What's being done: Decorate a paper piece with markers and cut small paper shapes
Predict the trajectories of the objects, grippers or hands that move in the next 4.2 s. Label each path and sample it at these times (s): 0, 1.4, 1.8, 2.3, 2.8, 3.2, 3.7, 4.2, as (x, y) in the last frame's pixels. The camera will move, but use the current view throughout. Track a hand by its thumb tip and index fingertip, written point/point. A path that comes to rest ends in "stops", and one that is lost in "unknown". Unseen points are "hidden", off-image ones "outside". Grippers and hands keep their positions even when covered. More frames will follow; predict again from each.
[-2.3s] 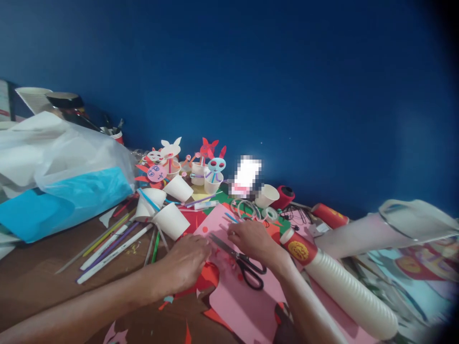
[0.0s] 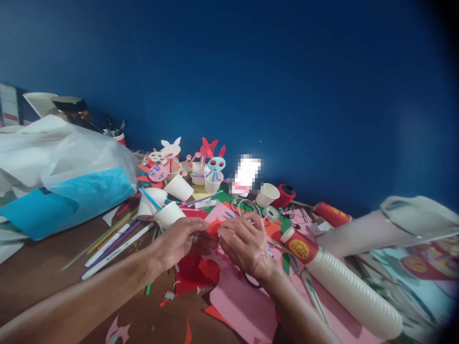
left hand: (211, 225)/(212, 231) (211, 228)/(217, 233) (211, 233)/(215, 236) (211, 234)/(215, 237) (213, 233)/(215, 237) (209, 227)/(210, 236) (211, 229)/(212, 234) (216, 236)/(217, 237)
right hand: (226, 236)/(219, 235) (221, 229)/(223, 235) (221, 229)/(222, 234) (220, 230)/(219, 234) (219, 230)/(218, 233) (222, 227)/(219, 236) (219, 231)/(218, 237) (219, 231)/(220, 236)

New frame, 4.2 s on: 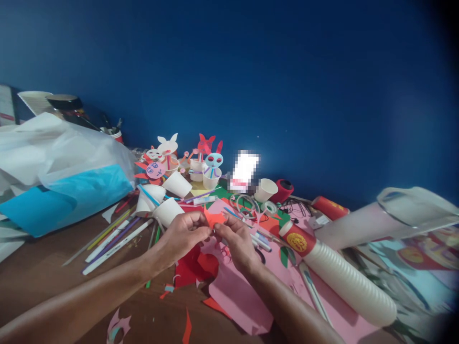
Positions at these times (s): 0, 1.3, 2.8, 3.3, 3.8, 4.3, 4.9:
black-handled scissors: hidden (247, 248) (228, 213) stops
small orange-red paper piece: (214, 219) (221, 182) (216, 185) stops
left hand: (213, 229)/(214, 231) (222, 187)/(220, 190) (219, 191)/(218, 191) (222, 194)/(220, 193) stops
right hand: (216, 225)/(218, 230) (263, 259)/(257, 255) (220, 231)/(217, 211) (220, 231)/(217, 212) stops

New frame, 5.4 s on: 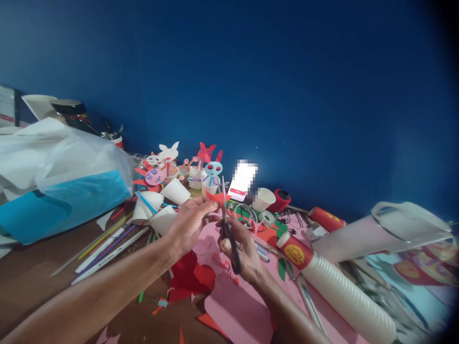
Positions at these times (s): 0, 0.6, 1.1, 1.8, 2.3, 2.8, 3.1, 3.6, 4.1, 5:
black-handled scissors: (226, 224) (226, 223) (227, 223) (227, 224) (229, 227) (230, 227) (232, 229) (245, 234) (256, 205) (241, 212)
small orange-red paper piece: (217, 199) (215, 199) (216, 198) (213, 200) (214, 202) (215, 203) (216, 205) (220, 207) (227, 224) (226, 222)
left hand: (220, 204)/(221, 204) (217, 203)/(220, 204) (217, 203)/(220, 204) (215, 205)/(219, 206) (215, 208)/(215, 214) (216, 209)/(215, 214) (217, 209)/(215, 213) (220, 211)/(220, 214) (225, 230)/(224, 236) (226, 227)/(226, 230)
right hand: (221, 242)/(218, 228) (222, 241)/(218, 227) (223, 243)/(218, 228) (223, 245)/(220, 229) (226, 247)/(223, 235) (229, 246)/(225, 234) (228, 248)/(226, 236) (251, 260)/(243, 240) (240, 225)/(244, 211) (229, 225)/(234, 216)

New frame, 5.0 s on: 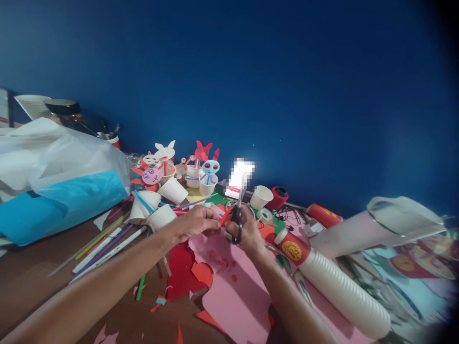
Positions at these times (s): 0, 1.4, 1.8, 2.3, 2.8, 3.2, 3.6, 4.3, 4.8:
black-handled scissors: (238, 209) (226, 221) (224, 219) (223, 220) (223, 220) (224, 220) (224, 221) (224, 222) (226, 224)
small orange-red paper piece: (223, 220) (202, 197) (208, 196) (215, 202) (214, 202) (215, 203) (215, 206) (212, 210) (212, 212)
left hand: (223, 224)/(223, 228) (201, 192)/(202, 194) (209, 198)/(208, 200) (215, 205)/(215, 207) (216, 206)/(215, 208) (215, 206)/(214, 209) (215, 207)/(215, 210) (213, 210)/(213, 213) (213, 213)/(212, 214)
right hand: (226, 223)/(231, 214) (227, 231)/(224, 231) (224, 228)/(220, 227) (223, 229)/(219, 227) (223, 229)/(219, 228) (224, 229)/(221, 230) (224, 230)/(220, 228) (225, 232)/(220, 231) (226, 237)/(223, 234)

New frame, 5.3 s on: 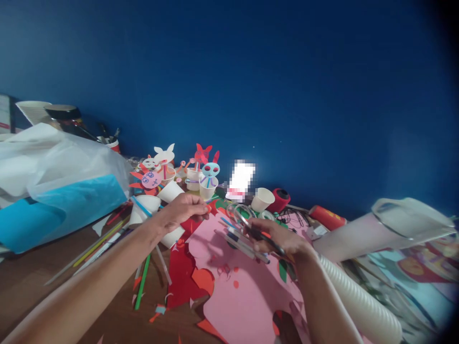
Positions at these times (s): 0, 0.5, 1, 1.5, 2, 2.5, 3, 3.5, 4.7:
black-handled scissors: (252, 229) (239, 215) (231, 218) (250, 208) (238, 214) (226, 224) (226, 223) (225, 222) (235, 213)
small orange-red paper piece: (210, 208) (223, 232) (221, 232) (228, 219) (210, 205) (204, 197) (216, 209) (216, 210) (223, 234)
left hand: (211, 211)/(209, 215) (220, 233)/(219, 238) (218, 236)/(220, 240) (228, 224)/(230, 229) (212, 206)/(211, 211) (203, 198)/(203, 202) (217, 209)/(217, 212) (217, 210)/(216, 213) (223, 236)/(225, 242)
right hand: (253, 246)/(248, 233) (228, 235)/(229, 216) (227, 236)/(224, 220) (233, 222)/(239, 211) (233, 225)/(230, 218) (226, 235)/(223, 235) (225, 235)/(222, 232) (225, 234)/(222, 233) (227, 235)/(227, 219)

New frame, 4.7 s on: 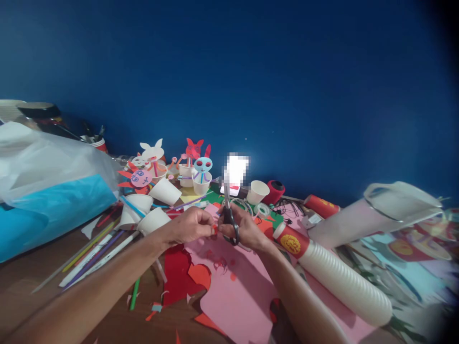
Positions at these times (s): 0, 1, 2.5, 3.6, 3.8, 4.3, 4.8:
black-handled scissors: (227, 207) (240, 202) (217, 220) (226, 227) (228, 224) (245, 249) (254, 289)
small orange-red paper piece: (216, 229) (220, 214) (206, 207) (206, 212) (206, 212) (212, 206) (228, 226)
left hand: (216, 231)/(218, 237) (222, 217)/(222, 222) (207, 206)/(207, 211) (207, 214)/(205, 219) (207, 213)/(206, 217) (212, 207)/(213, 211) (227, 225)/(228, 233)
right hand: (220, 230)/(220, 214) (223, 216)/(229, 207) (218, 234)/(214, 231) (222, 240)/(221, 232) (225, 239)/(223, 230) (253, 269)/(246, 247) (275, 277)/(267, 277)

